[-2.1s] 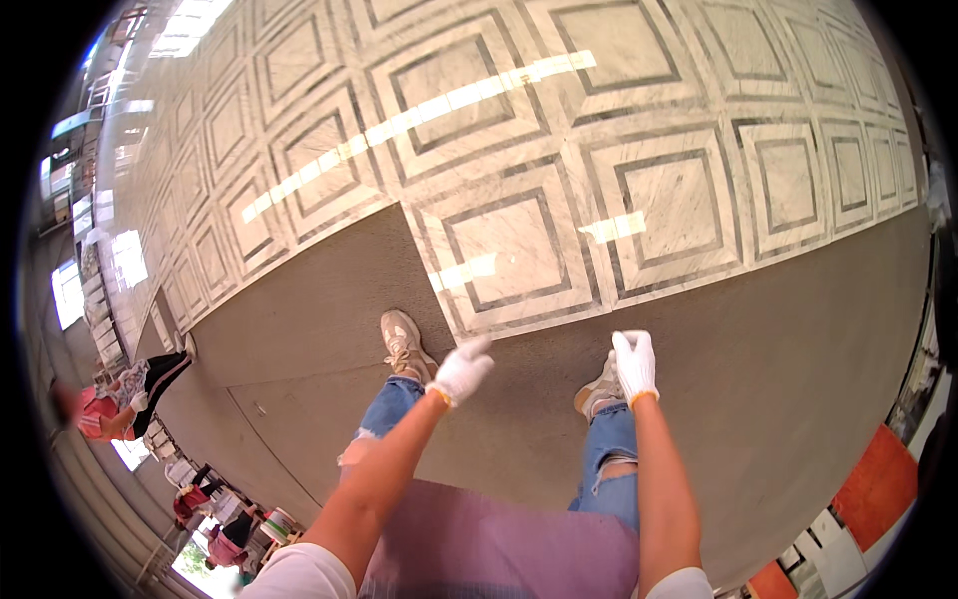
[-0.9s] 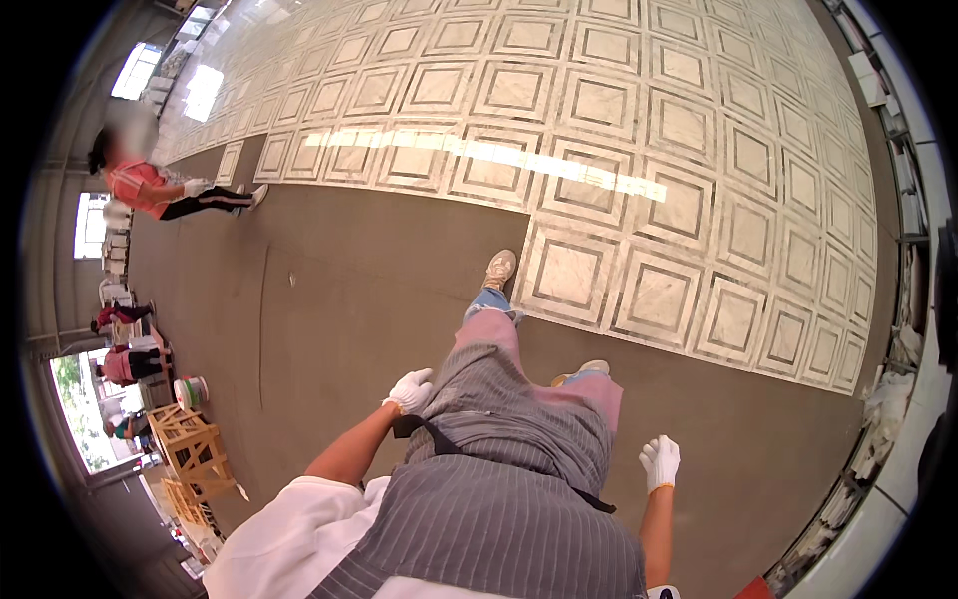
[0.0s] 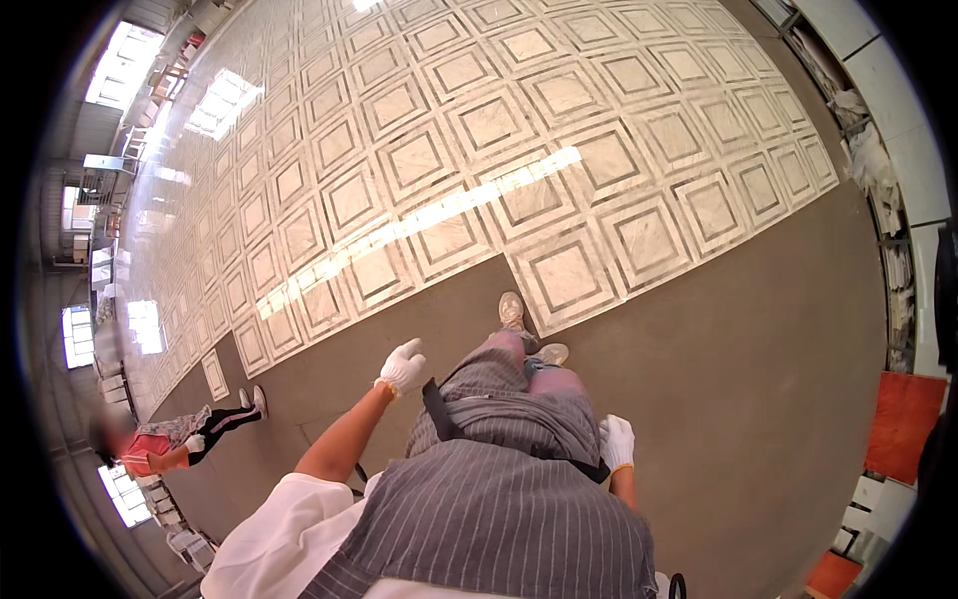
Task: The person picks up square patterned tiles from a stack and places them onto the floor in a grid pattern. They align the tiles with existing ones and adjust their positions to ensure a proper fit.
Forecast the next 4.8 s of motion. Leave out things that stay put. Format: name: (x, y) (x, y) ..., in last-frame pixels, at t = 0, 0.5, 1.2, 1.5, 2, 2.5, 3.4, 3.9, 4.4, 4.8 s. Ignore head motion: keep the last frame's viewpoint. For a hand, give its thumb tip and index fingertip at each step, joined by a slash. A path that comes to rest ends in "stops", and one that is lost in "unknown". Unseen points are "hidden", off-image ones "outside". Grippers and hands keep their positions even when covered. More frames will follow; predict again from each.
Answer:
left hand: (421, 358)/(417, 341) (410, 394)/(404, 375) (425, 378)/(417, 361) (493, 446)/(481, 434) (583, 436)/(578, 433) (556, 466)/(553, 463) (506, 497)/(507, 496) (509, 481)/(511, 480) (515, 482)/(516, 480) (506, 492)/(506, 490)
right hand: (613, 418)/(609, 419) (641, 427)/(635, 430) (640, 443)/(636, 444) (727, 370)/(723, 369) (752, 379)/(748, 379) (733, 364)/(731, 364) (684, 380)/(683, 383) (703, 391)/(701, 393) (704, 382)/(702, 385) (688, 374)/(687, 378)

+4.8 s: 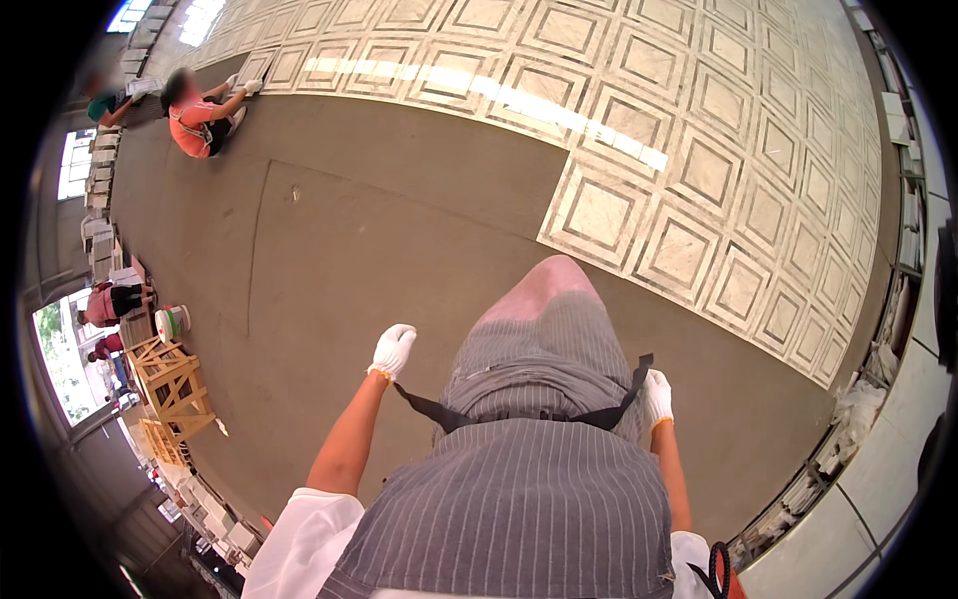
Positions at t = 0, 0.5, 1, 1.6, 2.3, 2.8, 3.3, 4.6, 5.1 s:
left hand: (412, 336)/(412, 335) (436, 328)/(435, 326) (499, 353)/(494, 350) (489, 354)/(482, 349) (482, 395)/(479, 392) (450, 406)/(450, 401) (378, 342)/(382, 342) (479, 49)/(463, 54) (482, 50)/(468, 55)
right hand: (646, 369)/(641, 372) (650, 395)/(646, 398) (698, 383)/(693, 383) (689, 401)/(684, 399) (704, 375)/(699, 375) (673, 339)/(670, 340) (615, 362)/(616, 361) (514, 273)/(506, 274) (487, 275)/(480, 275)

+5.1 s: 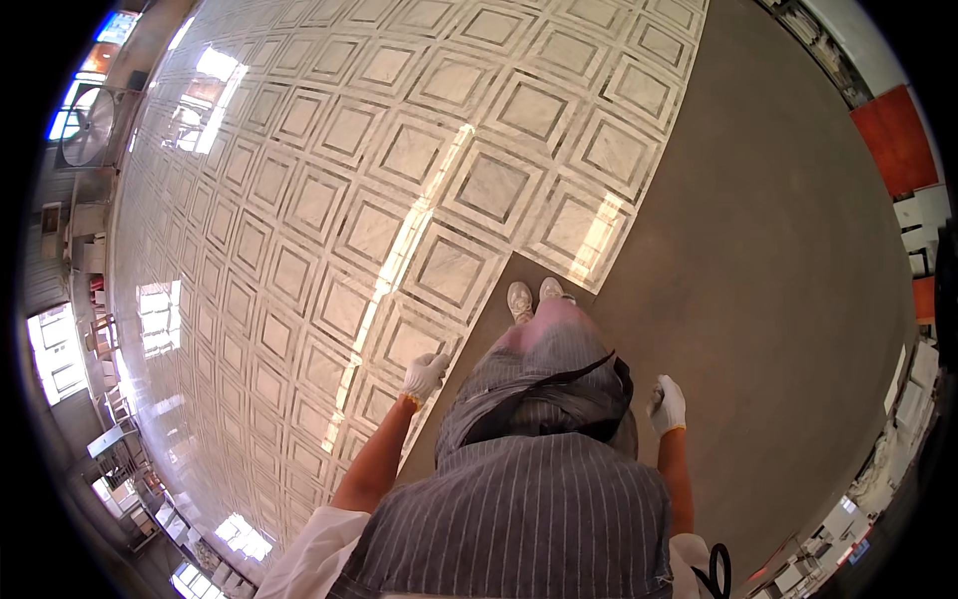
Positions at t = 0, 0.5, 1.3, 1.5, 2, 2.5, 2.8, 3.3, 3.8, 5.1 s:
left hand: (446, 354)/(446, 367) (437, 339)/(436, 351) (457, 324)/(458, 335) (472, 319)/(472, 327) (640, 322)/(632, 326) (680, 343)/(676, 348) (691, 367)/(687, 371) (731, 342)/(713, 340) (752, 314)/(744, 318) (549, 270)/(536, 281)
right hand: (664, 376)/(663, 382) (658, 388)/(656, 394) (677, 386)/(676, 393) (703, 353)/(702, 358) (787, 245)/(788, 250) (765, 219)/(766, 223) (769, 217)/(770, 221) (779, 234)/(774, 231) (777, 246)/(776, 240) (628, 220)/(631, 229)

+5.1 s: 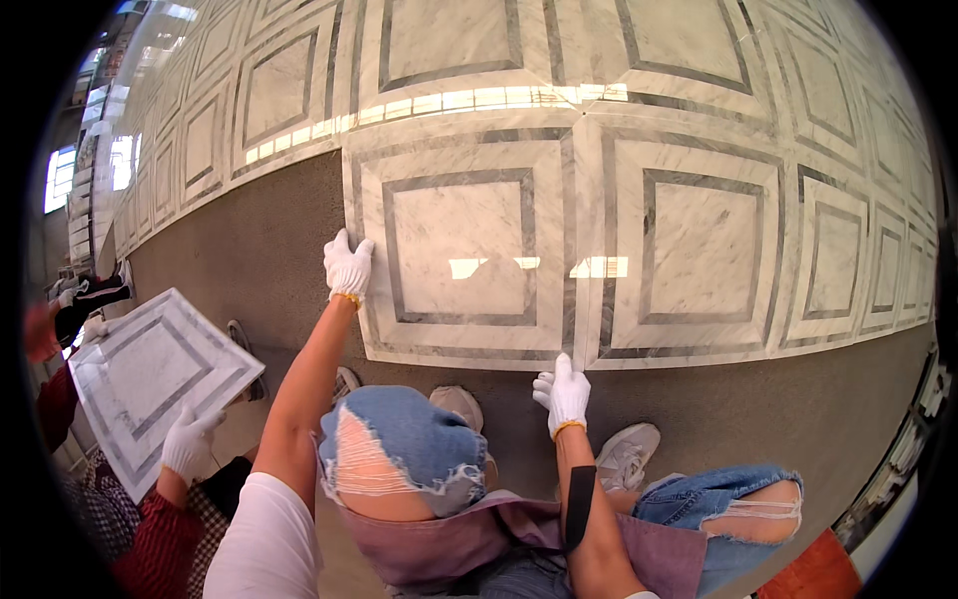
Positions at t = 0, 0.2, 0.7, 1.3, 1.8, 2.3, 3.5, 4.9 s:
left hand: (369, 241)/(342, 230) (368, 236)/(345, 228) (368, 237)/(351, 230) (368, 237)/(351, 228) (369, 235)/(348, 223) (354, 211)/(356, 218) (345, 204)/(359, 214) (354, 211)/(352, 227)

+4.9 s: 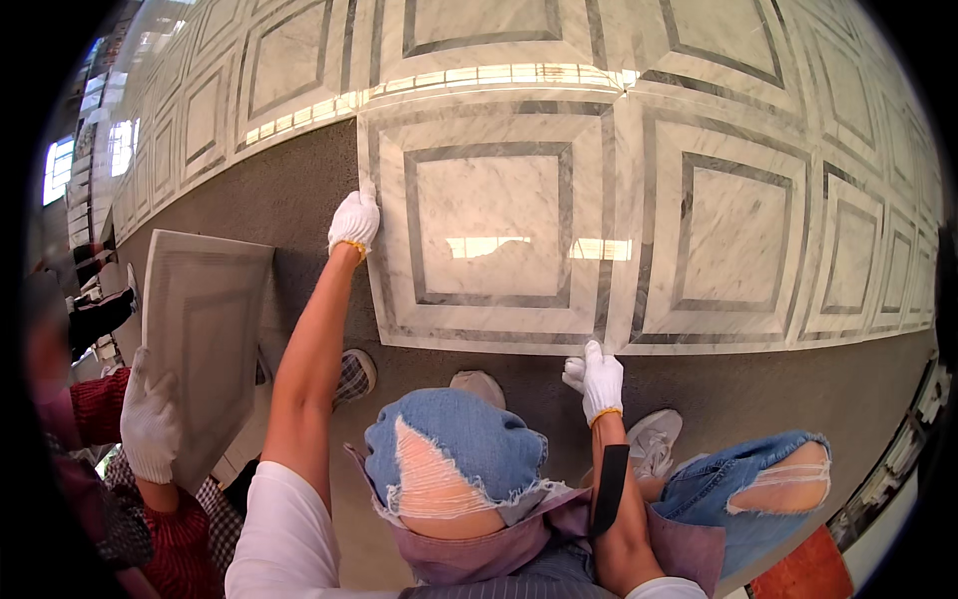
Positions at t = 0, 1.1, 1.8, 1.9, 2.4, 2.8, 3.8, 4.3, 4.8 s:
left hand: (365, 184)/(362, 202) (384, 196)/(350, 178) (483, 349)/(494, 356) (483, 348)/(493, 355) (490, 355)/(496, 354) (489, 353)/(496, 353) (486, 357)/(494, 354) (441, 431)/(449, 426) (393, 446)/(402, 441)
right hand: (593, 341)/(580, 352) (594, 340)/(586, 353) (588, 343)/(579, 357) (588, 343)/(578, 358) (595, 346)/(590, 362) (594, 344)/(584, 356) (581, 346)/(575, 359) (647, 257)/(658, 247) (645, 256)/(657, 243)

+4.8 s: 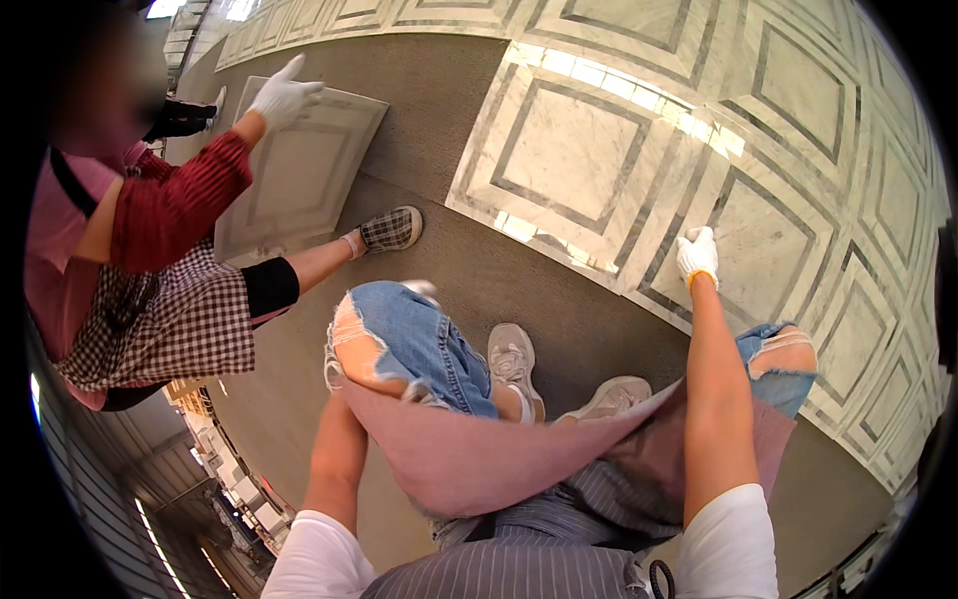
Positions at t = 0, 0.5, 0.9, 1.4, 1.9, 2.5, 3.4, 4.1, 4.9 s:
left hand: (406, 288)/(414, 292) (548, 372)/(550, 350) (562, 384)/(556, 369) (568, 385)/(562, 366) (571, 395)/(566, 377) (568, 397)/(563, 381) (570, 396)/(565, 379) (575, 389)/(567, 372) (575, 389)/(568, 371)
right hand: (677, 244)/(690, 239) (621, 303)/(638, 310) (627, 298)/(637, 311) (630, 299)/(636, 314) (619, 304)/(615, 324) (619, 296)/(606, 318) (622, 296)/(607, 318) (613, 292)/(609, 307) (609, 292)/(606, 304)

